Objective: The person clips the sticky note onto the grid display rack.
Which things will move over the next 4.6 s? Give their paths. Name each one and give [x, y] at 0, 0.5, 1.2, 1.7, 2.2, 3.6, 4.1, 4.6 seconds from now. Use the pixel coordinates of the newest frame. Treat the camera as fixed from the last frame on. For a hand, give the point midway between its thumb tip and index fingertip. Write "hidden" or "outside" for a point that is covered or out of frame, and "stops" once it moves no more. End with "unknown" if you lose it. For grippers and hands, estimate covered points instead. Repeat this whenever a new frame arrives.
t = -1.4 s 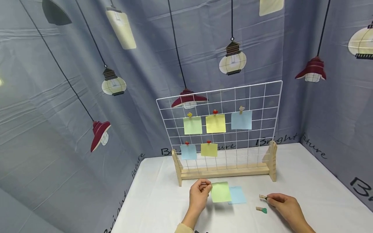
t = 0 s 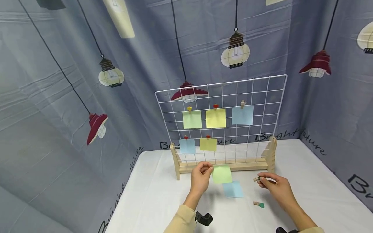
light green sticky note: [222, 175] [223, 171] [224, 164] [227, 158] [229, 155] [230, 145] stops
wooden clip with dark green top: [258, 179] [256, 176] [253, 168] [251, 163] [247, 158] [240, 150] [238, 144] [233, 137]
left hand: [218, 168] [219, 163] [222, 156] [225, 152] [227, 148] [227, 140] stops
right hand: [264, 177] [262, 173] [259, 167] [256, 161] [253, 155] [248, 148] [245, 141] [240, 135]

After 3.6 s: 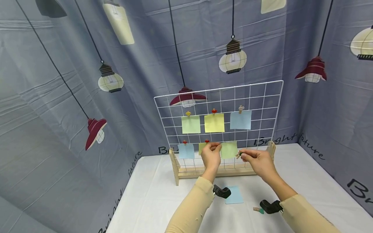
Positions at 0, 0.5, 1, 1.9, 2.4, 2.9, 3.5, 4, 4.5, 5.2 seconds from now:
wooden clip with dark green top: [239, 155] [236, 148] [231, 141] [230, 140] stops
left hand: [225, 145] [225, 144] [225, 144] [224, 144] [225, 144] [225, 144] [226, 146] [224, 149] [224, 154] [220, 167]
right hand: [246, 152] [243, 145] [239, 139] [236, 138] [233, 139] [233, 137] [235, 137] [238, 141] [241, 148] [245, 159]

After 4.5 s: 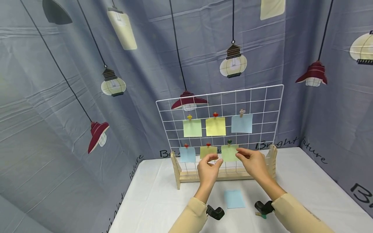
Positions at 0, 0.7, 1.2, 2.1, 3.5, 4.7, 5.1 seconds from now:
light blue sticky note: [234, 199] [234, 199] [234, 199] [234, 199] [235, 200] [230, 198] [227, 194]
left hand: [225, 158] [221, 170] [218, 180] [229, 189] [234, 194] [227, 190] [224, 186]
right hand: [242, 151] [246, 162] [252, 173] [258, 185] [262, 196] [264, 200] [266, 204]

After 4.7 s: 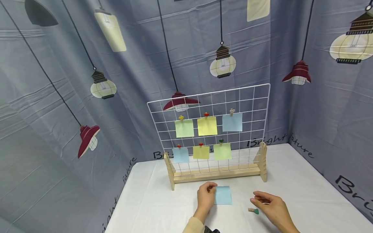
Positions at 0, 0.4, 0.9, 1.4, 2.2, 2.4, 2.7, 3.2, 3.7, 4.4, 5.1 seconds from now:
light blue sticky note: [223, 195] [220, 192] [219, 191] [215, 191] [214, 192] [216, 191] [218, 191] [218, 190] [223, 187] [230, 182] [232, 168]
wooden clip with teal top: [254, 210] [254, 210] [254, 210] [252, 210] [253, 211] [253, 211] [253, 210] [256, 207] [257, 194] [255, 181] [251, 166]
left hand: [221, 187] [217, 184] [216, 182] [212, 182] [210, 184] [211, 183] [213, 184] [214, 184] [219, 181] [226, 174] [228, 162]
right hand: [256, 195] [258, 199] [259, 203] [259, 207] [259, 212] [260, 212] [260, 210] [262, 204] [263, 194] [261, 179] [258, 163]

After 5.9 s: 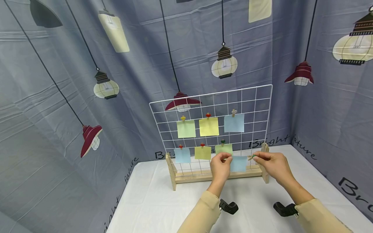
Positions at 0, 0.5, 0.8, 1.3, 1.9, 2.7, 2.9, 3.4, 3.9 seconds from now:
light blue sticky note: [238, 164] [242, 162] [243, 161] [247, 154] [247, 152] [246, 150] stops
wooden clip with teal top: [252, 157] [251, 153] [251, 151] [250, 145] [249, 142] [247, 141] stops
left hand: [237, 156] [239, 154] [240, 152] [243, 147] [244, 145] stops
right hand: [259, 155] [258, 151] [258, 149] [257, 143] [257, 141] [253, 140] stops

